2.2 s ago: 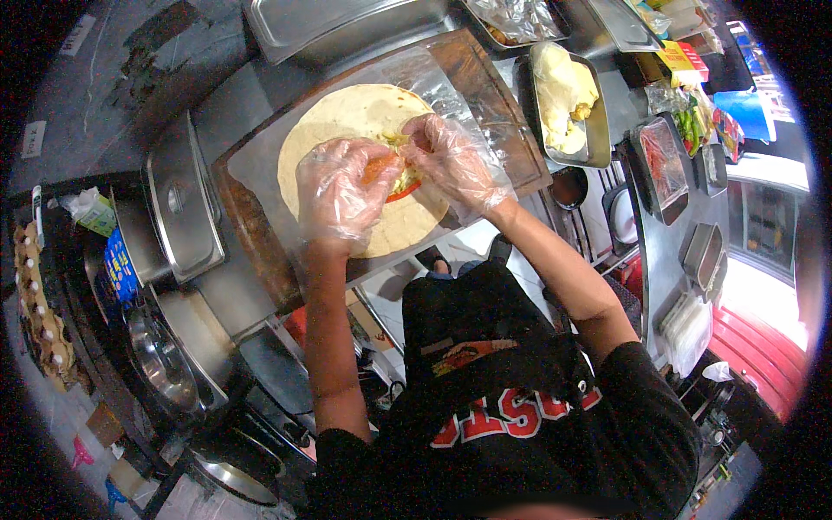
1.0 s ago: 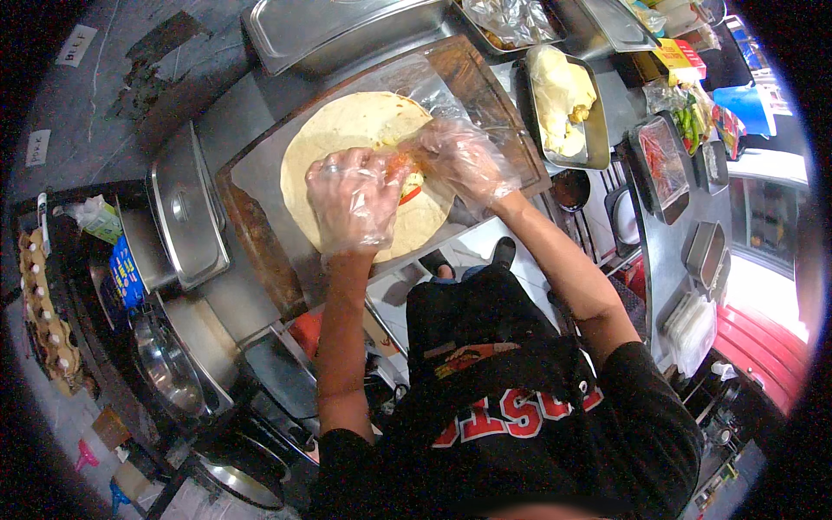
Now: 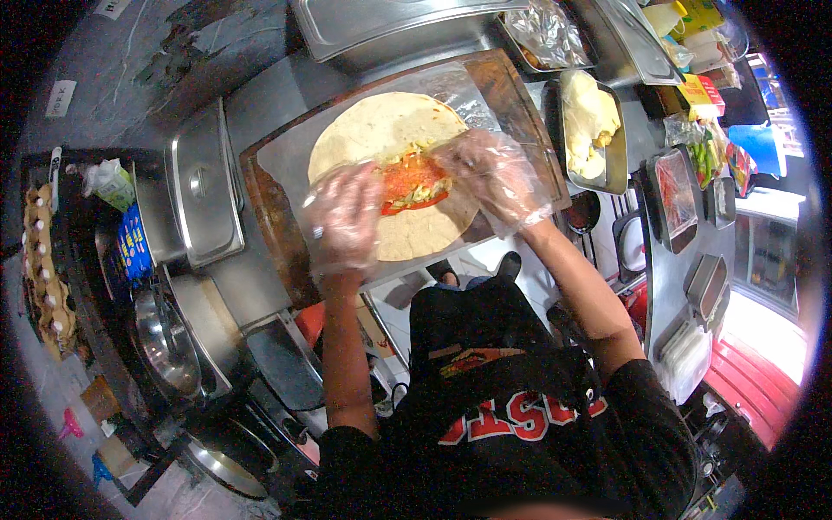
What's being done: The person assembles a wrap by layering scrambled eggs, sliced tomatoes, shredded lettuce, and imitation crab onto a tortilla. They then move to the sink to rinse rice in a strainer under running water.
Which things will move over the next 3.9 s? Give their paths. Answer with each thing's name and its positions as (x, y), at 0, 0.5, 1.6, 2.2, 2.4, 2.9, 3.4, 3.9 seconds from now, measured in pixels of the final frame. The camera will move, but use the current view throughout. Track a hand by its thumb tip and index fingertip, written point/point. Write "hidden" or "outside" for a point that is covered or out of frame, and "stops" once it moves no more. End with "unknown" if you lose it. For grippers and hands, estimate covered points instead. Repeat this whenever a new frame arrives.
orange imitation crab filling: (408, 175) (378, 187) (391, 181) stops
left hand: (374, 185)/(368, 172) (371, 198)/(360, 183) (298, 218)/(295, 206) (364, 197)/(346, 162) (548, 307)/(541, 258) (643, 453)/(652, 450) (600, 499)/(603, 501) (650, 485)/(647, 482)
right hand: (446, 170)/(445, 158) (410, 191)/(406, 169) (529, 122)/(488, 117) (451, 212)/(433, 173) (612, 193)/(580, 159) (675, 428)/(677, 403) outside/(596, 512) outside/(576, 519)

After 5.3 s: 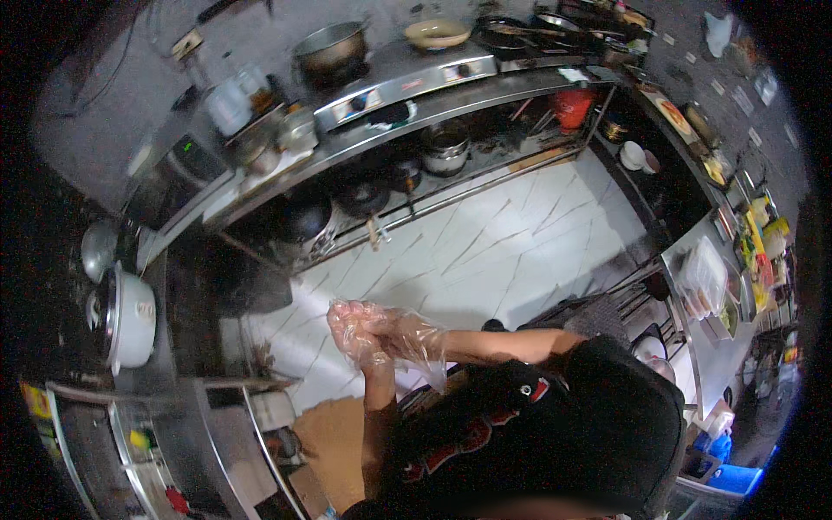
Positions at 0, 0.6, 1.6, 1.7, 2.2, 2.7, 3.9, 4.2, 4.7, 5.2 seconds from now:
left hand: (340, 309)/(342, 303) (492, 119)/(484, 122) (482, 62)/(476, 59) (523, 35)/(519, 34) outside outside unknown
right hand: (364, 328)/(352, 324) (584, 204)/(574, 199) (602, 108)/(596, 104) (609, 104)/(603, 101) (645, 73)/(640, 72) (657, 65)/(654, 65) (650, 63)/(646, 64) stops

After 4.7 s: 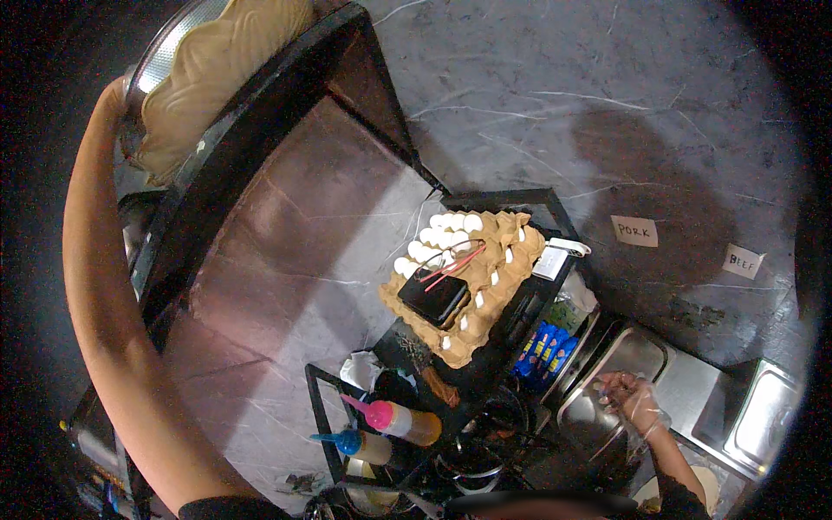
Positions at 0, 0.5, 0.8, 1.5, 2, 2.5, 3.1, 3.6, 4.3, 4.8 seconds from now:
left hand: (166, 56)/(176, 64) (159, 57)/(172, 63) (161, 55)/(175, 60) (165, 56)/(178, 59) (165, 36)/(179, 37) (168, 38)/(182, 37) (167, 44)/(171, 50) (163, 63)/(164, 71) (155, 77)/(154, 82) (157, 47)/(164, 43)
right hand: (610, 383)/(602, 381) (612, 381)/(604, 378) (605, 390)/(598, 385) (597, 386)/(591, 383) (592, 387)/(587, 384) (595, 384)/(587, 382) (587, 385)/(577, 385) (587, 392)/(580, 390) (581, 391)/(573, 390) (586, 389)/(574, 385)

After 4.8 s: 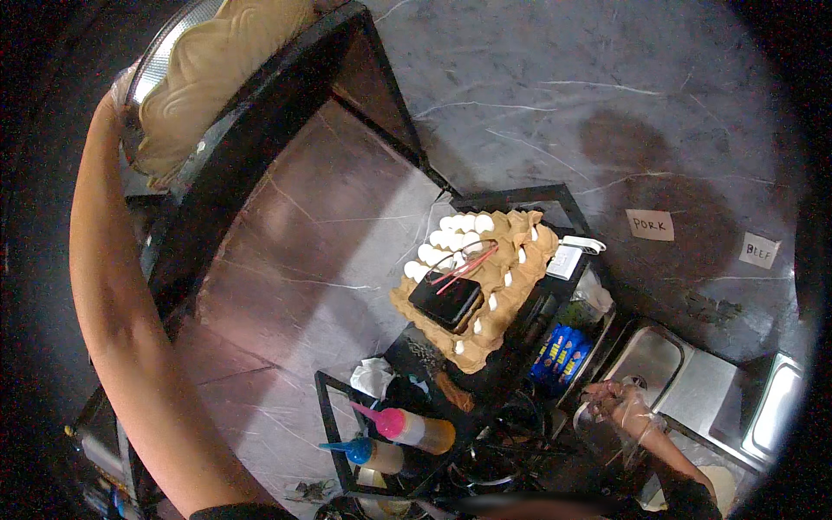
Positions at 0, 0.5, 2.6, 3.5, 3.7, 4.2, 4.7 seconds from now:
left hand: (157, 52)/(164, 49) (145, 33)/(165, 18) unknown
right hand: (603, 390)/(591, 386) (593, 400)/(583, 394) outside unknown

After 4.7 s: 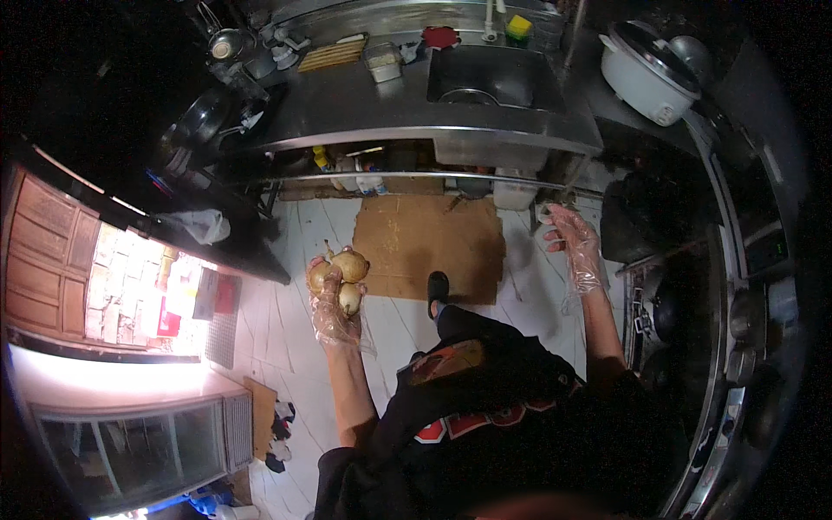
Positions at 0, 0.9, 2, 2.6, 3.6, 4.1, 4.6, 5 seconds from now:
bunch of yellow onions: (339, 277) (325, 57) (351, 38) stops
rectangular metal pan with white food bits: (383, 62) (378, 55) (495, 67) (664, 144) (554, 59) (514, 54) (502, 49) (492, 69)
white faucet handle: (490, 35) (490, 35) (490, 35) (490, 35) (490, 35) (469, 36) hidden hidden
left hand: (332, 270)/(318, 257) (336, 68)/(340, 67) (322, 62)/(320, 53) (407, 67)/(397, 58) (471, 41)/(468, 34) (475, 36)/(479, 41) (462, 53)/(460, 62) (488, 85)/(473, 88)
right hand: (557, 216)/(551, 207) (398, 71)/(416, 77) (490, 103)/(488, 106) (649, 176)/(642, 177) (577, 93)/(577, 97) (526, 78)/(524, 83) (510, 69)/(506, 75) (517, 70)/(521, 72)

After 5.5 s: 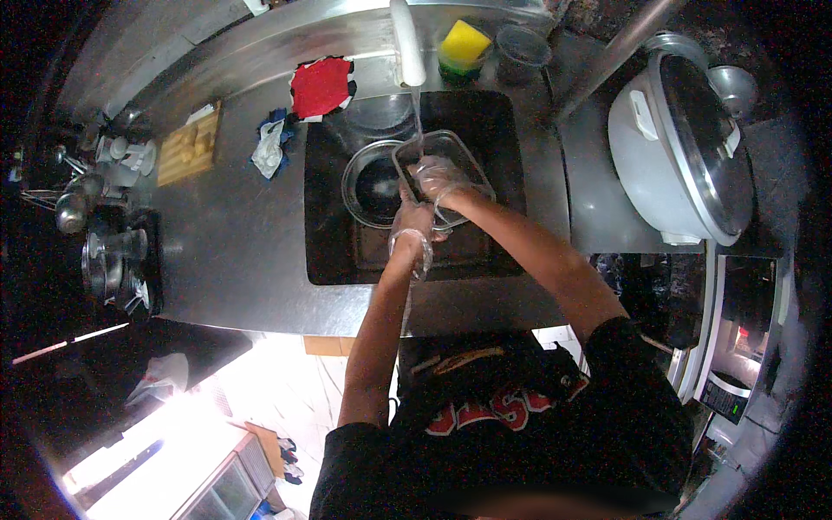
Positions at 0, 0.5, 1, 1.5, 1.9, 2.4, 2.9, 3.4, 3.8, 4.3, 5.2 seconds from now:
rectangular metal pan with white food bits: (442, 175) (430, 180) (441, 183) (433, 175) (434, 171) (442, 165) (427, 175) (410, 175) (431, 192) (439, 213) (433, 221)
round metal mesh strainer: (77, 205) (77, 205) (77, 205) (77, 205) (77, 205) (77, 205) (77, 205) (77, 205) (77, 205) (76, 198) (85, 262)
white faucet handle: hidden (398, 75) (398, 75) (398, 75) (398, 75) (432, 69) (404, 76) stops
left hand: (432, 213)/(410, 184) (424, 210)/(415, 193) (431, 214)/(416, 191) (423, 209)/(403, 181) (411, 202)/(392, 171) (414, 197)/(389, 180) (426, 213)/(411, 190) (404, 203)/(371, 194) (241, 189)/(241, 182) (64, 193)/(49, 207) (59, 212)/(73, 204)
right hand: (418, 177)/(419, 175) (428, 172)/(425, 168) (438, 176)/(440, 178) (424, 193)/(421, 192) (435, 136)/(432, 133) (399, 88)/(408, 81) (408, 86)/(403, 80) (446, 187)/(443, 192) (436, 221)/(433, 216) (442, 251)/(451, 238) (455, 246)/(461, 234)

